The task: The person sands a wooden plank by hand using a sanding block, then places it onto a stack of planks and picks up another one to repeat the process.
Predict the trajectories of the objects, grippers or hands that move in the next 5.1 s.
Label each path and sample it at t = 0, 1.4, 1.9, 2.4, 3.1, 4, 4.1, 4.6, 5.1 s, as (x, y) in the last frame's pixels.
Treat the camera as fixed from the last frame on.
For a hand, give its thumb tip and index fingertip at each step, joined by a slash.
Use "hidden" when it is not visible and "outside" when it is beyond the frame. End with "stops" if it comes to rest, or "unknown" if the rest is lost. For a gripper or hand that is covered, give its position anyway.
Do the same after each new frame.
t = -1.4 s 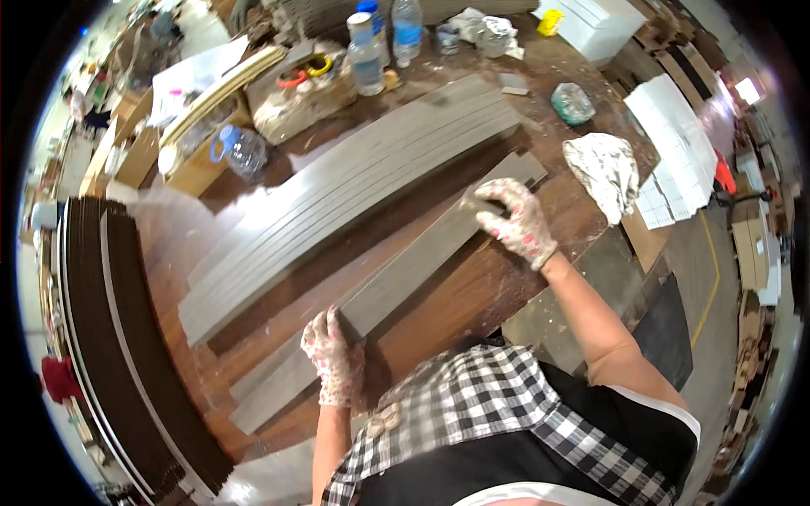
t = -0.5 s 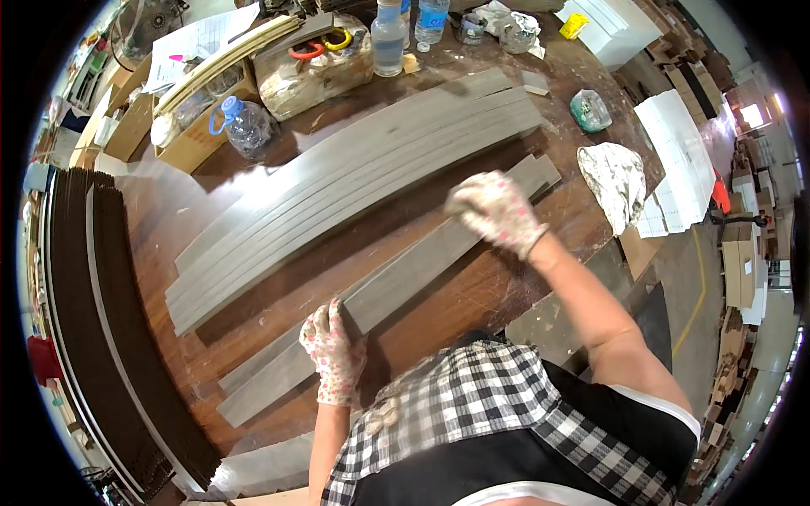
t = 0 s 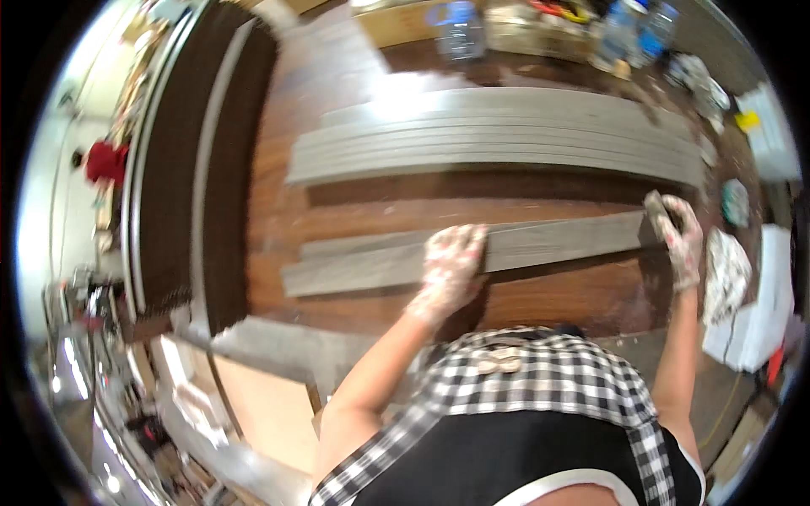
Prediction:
sanding block: (656, 215) (281, 216) (376, 409) (399, 231) (402, 234) (458, 244) (472, 248) (488, 251) (491, 242)
long grey wooden plank: (494, 250) (448, 251) (383, 255) (205, 160) (214, 193) (205, 174) stops
long grey wooden plank: (411, 238) (411, 238) (411, 238) (411, 238) (411, 238) (508, 231) (506, 232) (495, 261) (495, 261)
left hand: (477, 275)/(480, 229) (561, 304)/(572, 292) (384, 281)/(363, 227) (217, 172)/(194, 163) (226, 166)/(209, 159) (452, 269)/(449, 221) (457, 268)/(456, 228) (400, 277)/(382, 242) (421, 285)/(411, 251)
right hand: (660, 218)/(663, 203) (291, 221)/(280, 212) (394, 443)/(380, 398) (416, 249)/(413, 215) (409, 239)/(413, 211) (471, 250)/(470, 225) (483, 251)/(482, 228) (502, 253)/(500, 238) (510, 239)/(503, 228)

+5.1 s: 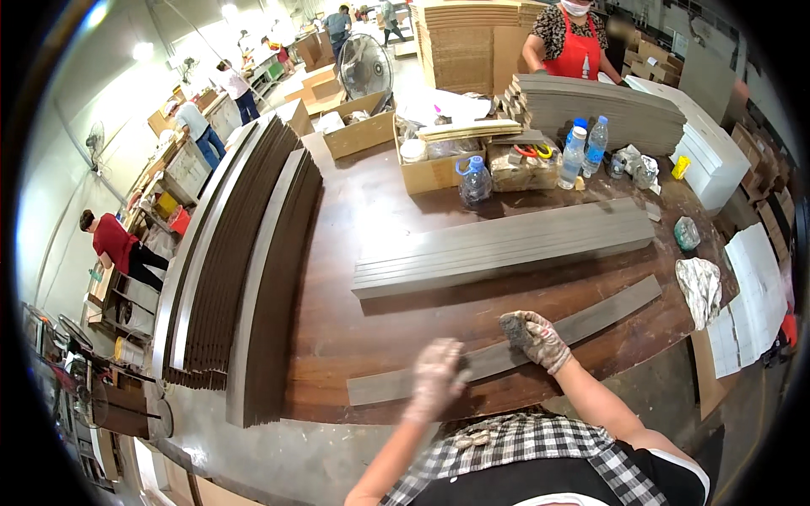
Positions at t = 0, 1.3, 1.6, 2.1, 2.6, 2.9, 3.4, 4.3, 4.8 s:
sanding block: (514, 329) (621, 293) (586, 308) (552, 328) (561, 318) (560, 326) (509, 339) (498, 349) (449, 350)
left hand: (463, 373)/(454, 344) (501, 374)/(501, 347) (515, 374)/(508, 341) (520, 371)/(517, 341) (519, 373)/(514, 343) (456, 357)/(435, 335) (468, 344)/(450, 321) (500, 359)/(487, 322) (446, 350)/(435, 320)
right hand: (528, 323)/(521, 316) (632, 279)/(619, 272) (598, 297)/(585, 292) (566, 314)/(554, 311) (573, 308)/(560, 306) (568, 316)/(556, 314) (519, 339)/(508, 326) (504, 362)/(492, 342) outside

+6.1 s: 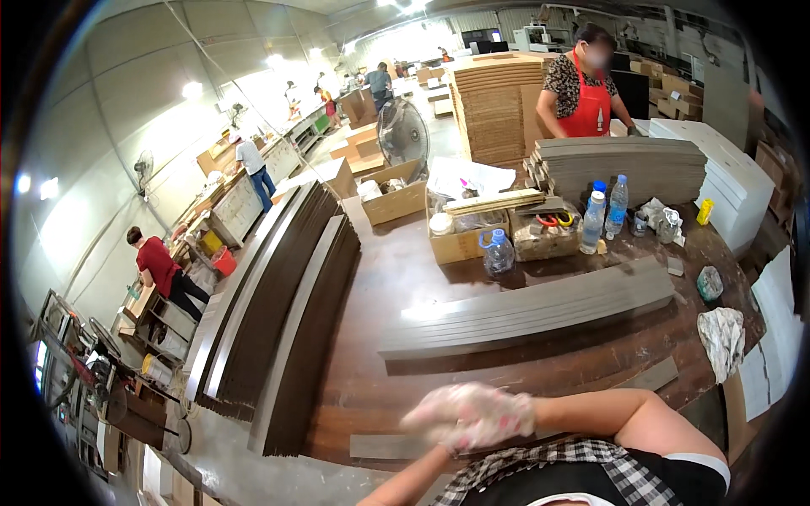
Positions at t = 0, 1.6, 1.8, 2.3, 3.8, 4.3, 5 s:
sanding block: hidden (544, 418) (546, 400) (515, 395) (399, 428) (443, 423) (562, 398)
long grey wooden plank: (405, 445) (405, 445) (498, 438) (432, 444) (385, 442) (412, 437) (494, 427)
left hand: (506, 416)/(504, 396) (535, 417)/(528, 400) (498, 436)/(479, 410) (493, 449)/(479, 418) (496, 451)/(495, 439) (490, 456)/(491, 451) (481, 462)/(482, 459)
right hand: (437, 441)/(411, 425) (557, 421)/(556, 410) (558, 400)/(557, 395) (523, 399)/(522, 388) (403, 432)/(399, 418) (454, 430)/(448, 417) (556, 408)/(557, 396)

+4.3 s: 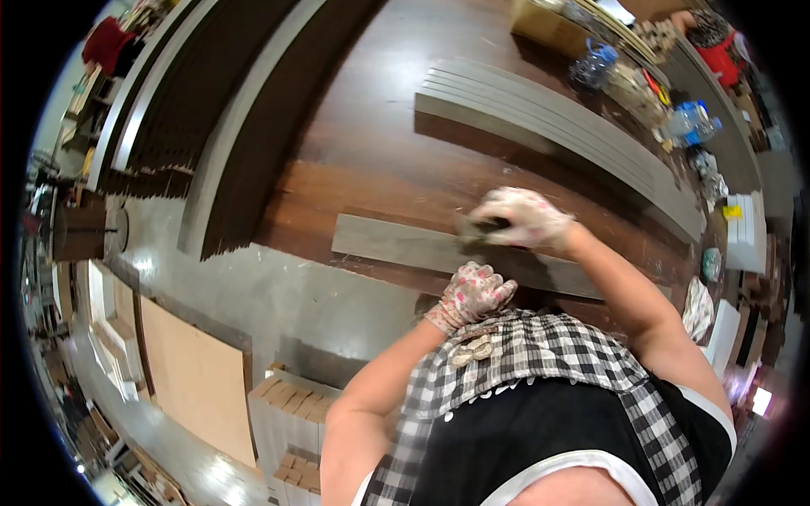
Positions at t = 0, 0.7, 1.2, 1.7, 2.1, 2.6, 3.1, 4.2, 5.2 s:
sanding block: (471, 229) (597, 261) (638, 268) (661, 282) (658, 309) (661, 315) (679, 295) (619, 263) (599, 254)
long grey wooden plank: (494, 262) (530, 270) (573, 275) (578, 280) (574, 277) (566, 273) (597, 223) (457, 219) (277, 14)
left hand: (505, 292)/(509, 286) (493, 296)/(498, 293) (529, 292)/(542, 278) (530, 288)/(544, 249) (523, 289)/(531, 242) (502, 286)/(525, 245) (517, 275)/(541, 228) (463, 282)/(405, 220) (285, 46)/(269, 29)
right hand: (486, 244)/(478, 222) (590, 270)/(591, 255) (630, 278)/(632, 268) (662, 290)/(665, 278) (657, 316)/(661, 308) (659, 324)/(665, 316) (680, 310)/(688, 295) (630, 281)/(629, 256) (606, 268)/(607, 251)

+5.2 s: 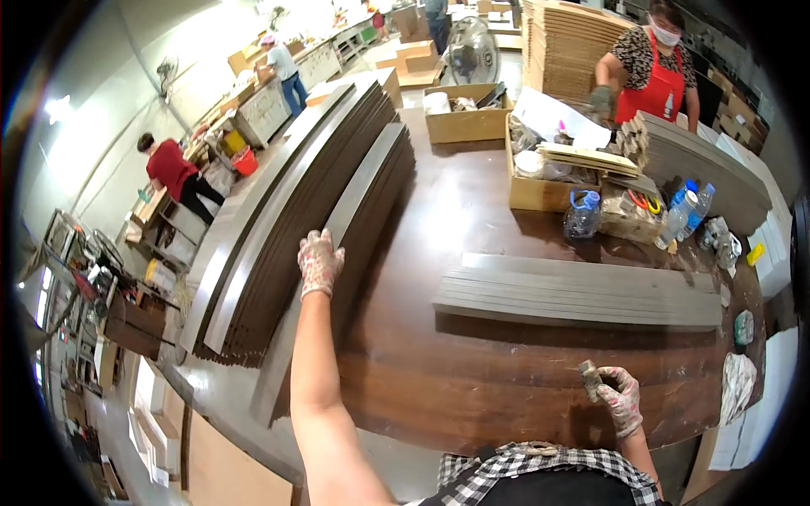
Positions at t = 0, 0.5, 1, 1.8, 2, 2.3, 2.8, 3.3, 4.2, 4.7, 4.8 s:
sanding block: (591, 379) (581, 383) (602, 385) (621, 380) (626, 378) (607, 355) (593, 365) (566, 376) (460, 413) (507, 406) (524, 407)
long grey wooden plank: (332, 234) (310, 278) (370, 236) stops
long grey wooden plank: (576, 321) (576, 321) (576, 321) (586, 330) (584, 366) (572, 385) (555, 388) (549, 388) (522, 391) stops
left hand: (340, 252)/(326, 236) (346, 239)/(331, 224) (439, 250)/(434, 223) (568, 347)/(573, 313) (567, 385)/(573, 350) (558, 410)/(559, 370) (490, 405)/(489, 373) (539, 399)/(539, 367) (471, 462)/(479, 448) stops
right hand: (597, 389)/(599, 374) (588, 393)/(591, 373) (608, 393)/(611, 379) (628, 390)/(629, 375) (632, 386)/(633, 372) (613, 364)/(615, 351) (601, 373)/(603, 357) (572, 387)/(575, 369) (468, 426)/(457, 413) (515, 420)/(507, 407) (526, 422)/(522, 408)

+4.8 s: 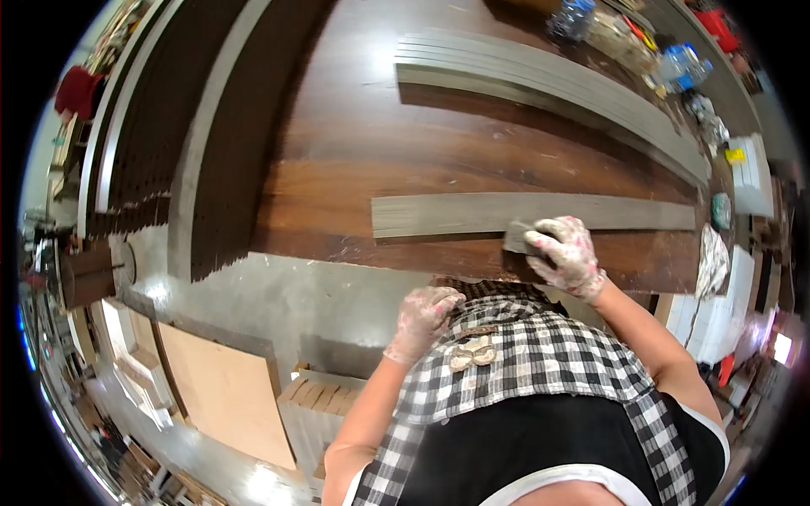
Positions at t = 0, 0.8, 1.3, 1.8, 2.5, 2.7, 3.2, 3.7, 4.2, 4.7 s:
sanding block: (520, 238) (556, 233) (627, 209) (613, 193) (567, 193) (553, 193) (628, 199) (685, 215) (678, 239) (630, 246)
long grey wooden plank: (538, 210) (612, 220) (625, 215) (612, 209) (605, 202) (606, 198) (611, 213) (595, 221) (581, 213) (586, 213)
left hand: (447, 314)/(462, 298) (503, 268)/(524, 267) (562, 230)/(574, 214) (554, 263)/(568, 254) (557, 261)/(565, 254) (544, 262)/(556, 254) (533, 238)/(552, 195) (501, 238)/(521, 193) (494, 235)/(510, 189) (497, 231)/(524, 189)
right hand: (524, 260)/(520, 240) (557, 256)/(569, 235) (621, 225)/(633, 209) (609, 205)/(610, 195) (576, 215)/(581, 195) (561, 210)/(565, 194) (628, 209)/(632, 200) (681, 216)/(683, 211) (673, 244)/(679, 240) (630, 251)/(640, 240)

